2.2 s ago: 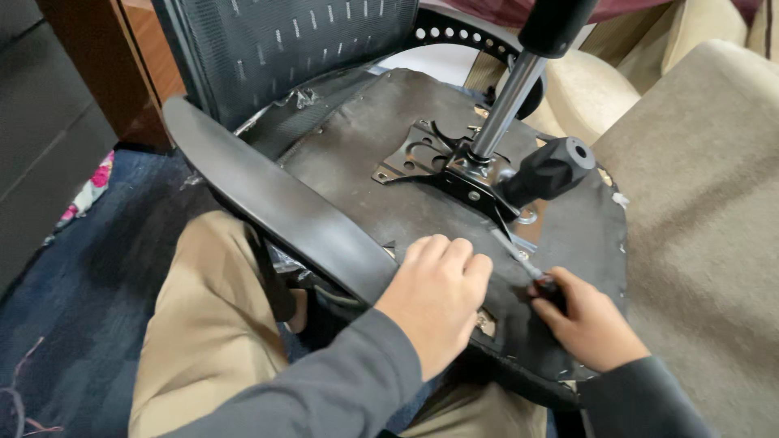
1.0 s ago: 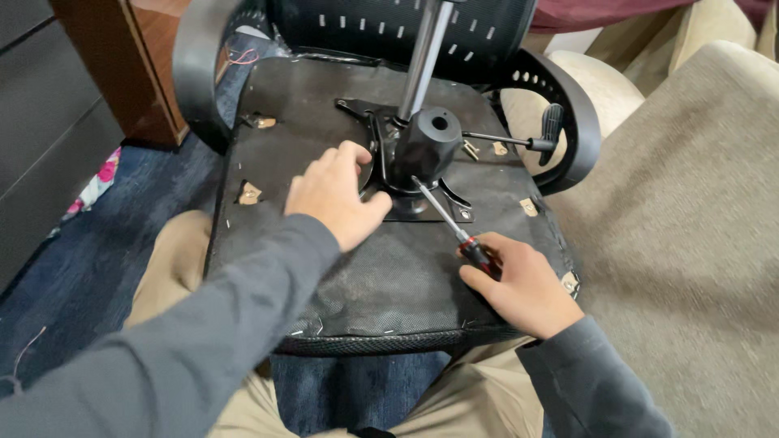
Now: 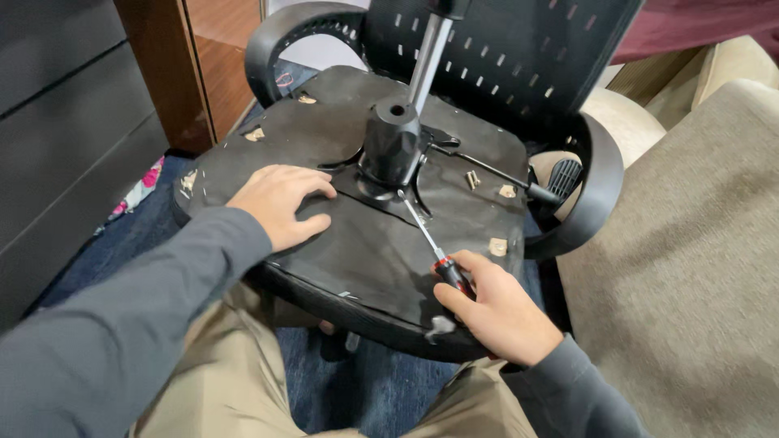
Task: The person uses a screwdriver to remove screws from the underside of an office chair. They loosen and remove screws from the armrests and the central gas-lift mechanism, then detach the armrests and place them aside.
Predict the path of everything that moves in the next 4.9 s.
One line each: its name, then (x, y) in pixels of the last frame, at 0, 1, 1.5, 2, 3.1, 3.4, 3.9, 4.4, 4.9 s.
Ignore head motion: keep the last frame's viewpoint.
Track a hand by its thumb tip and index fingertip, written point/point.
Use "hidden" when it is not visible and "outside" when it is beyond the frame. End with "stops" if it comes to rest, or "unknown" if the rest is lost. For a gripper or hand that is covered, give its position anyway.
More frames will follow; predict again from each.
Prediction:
black mesh-back office chair: (402, 146) (408, 139) (428, 145) (432, 161) (453, 155) stops
red and black screwdriver: (441, 258) (412, 252) (413, 230) (413, 219) (431, 214) (429, 222) (446, 217) (446, 219) (519, 176)
small metal screw: (475, 179) (475, 179) (475, 179) (475, 179) (492, 218) (522, 173) (508, 189) (515, 191) (503, 189)
left hand: (332, 219)/(336, 192) (442, 240)/(444, 248) (434, 239)/(435, 249) (431, 225)/(424, 238) (449, 219)/(451, 223) (458, 221)/(448, 190) (462, 228)/(456, 167) (470, 215)/(464, 183) (503, 121)/(507, 137)
right hand: (440, 289)/(445, 276) (558, 223)/(554, 224) (574, 293)/(555, 293) (635, 393)/(597, 376) (494, 227)/(487, 217) (528, 167)/(520, 157) (511, 187)/(509, 177) (522, 185)/(515, 175) (553, 235)/(553, 186)

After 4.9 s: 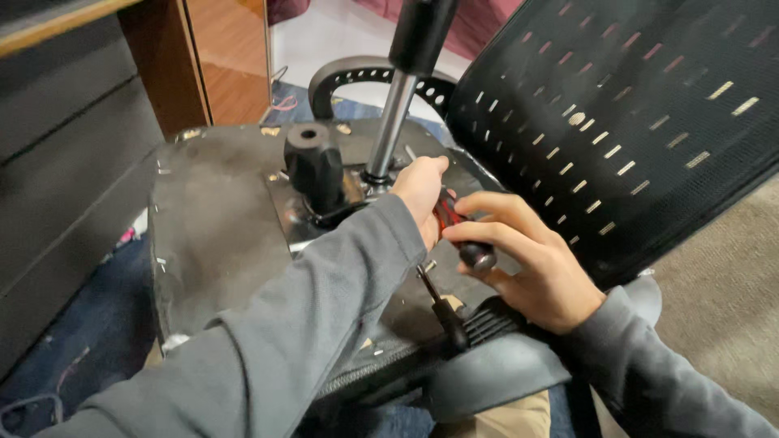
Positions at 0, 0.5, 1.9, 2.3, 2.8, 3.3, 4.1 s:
red and black screwdriver: (447, 209) (487, 170) (500, 184) stops
left hand: (443, 155)/(450, 170) (435, 191)/(431, 202) (377, 256)/(387, 256) (430, 268)/(431, 223) stops
right hand: (463, 269)/(452, 223) (518, 152)/(512, 150) (513, 171)/(526, 154) (511, 175)/(523, 163) (512, 180)/(520, 164) (496, 180)/(503, 176) (499, 181)/(508, 178)

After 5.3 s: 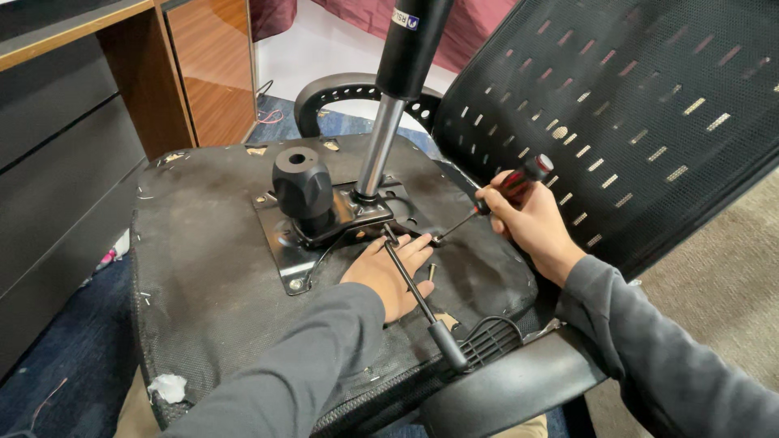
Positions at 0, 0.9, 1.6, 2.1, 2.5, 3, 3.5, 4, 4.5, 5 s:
left hand: (427, 287)/(426, 247) (428, 285)/(439, 257) (427, 287)/(438, 258) (428, 286)/(437, 259) (428, 286)/(437, 257) (429, 286)/(438, 258) (426, 285)/(434, 258) stops
right hand: (485, 194)/(487, 188) (499, 195)/(504, 179) (497, 196)/(504, 190) (499, 199)/(506, 181) (503, 197)/(510, 179) (502, 195)/(508, 189) (490, 201)/(494, 192) (497, 194)/(497, 195) (484, 198)/(487, 187) (484, 201)/(485, 181)

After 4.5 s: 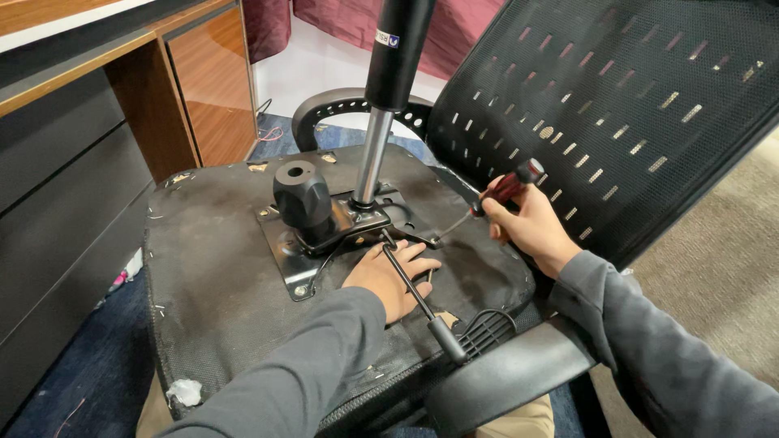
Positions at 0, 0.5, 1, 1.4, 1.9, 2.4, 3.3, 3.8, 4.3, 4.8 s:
right hand: (486, 203)/(488, 192) (485, 205)/(486, 186) (487, 199)/(495, 187) (498, 202)/(503, 181) (495, 198)/(504, 191) (499, 196)/(506, 191) (495, 199)/(494, 189) (501, 197)/(503, 184) (491, 200)/(499, 195) (496, 198)/(500, 193)

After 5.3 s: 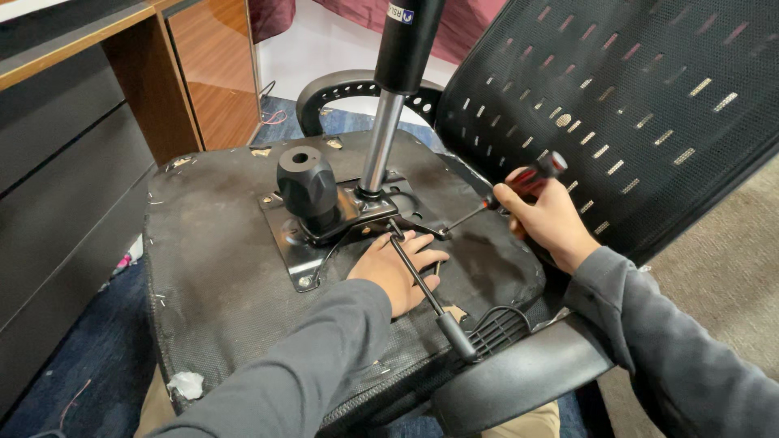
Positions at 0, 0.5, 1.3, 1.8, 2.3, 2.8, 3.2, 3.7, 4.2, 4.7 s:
right hand: (500, 191)/(504, 185) (511, 189)/(514, 171) (509, 188)/(514, 187) (515, 189)/(521, 171) (513, 185)/(526, 172) (515, 191)/(518, 175) (507, 192)/(516, 186) (517, 189)/(528, 172) (510, 185)/(517, 178) (525, 181)/(537, 172)

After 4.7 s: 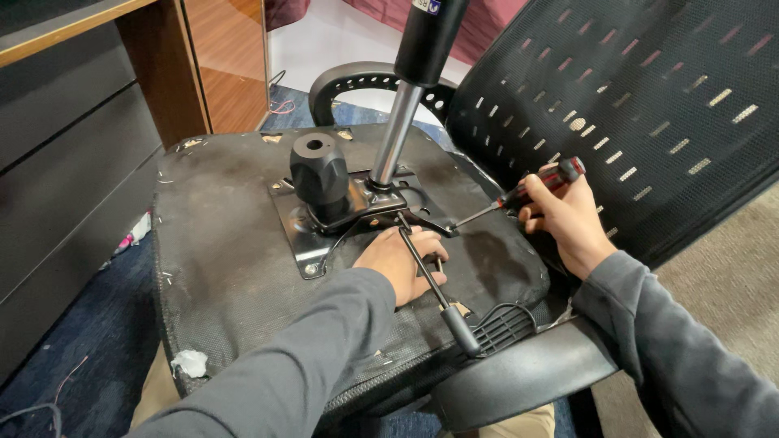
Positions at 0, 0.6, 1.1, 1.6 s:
left hand: (440, 281)/(437, 259) (438, 279)/(443, 245) stops
right hand: (531, 178)/(543, 170) (519, 181)/(533, 170) (521, 186)/(530, 172) (514, 181)/(528, 172)

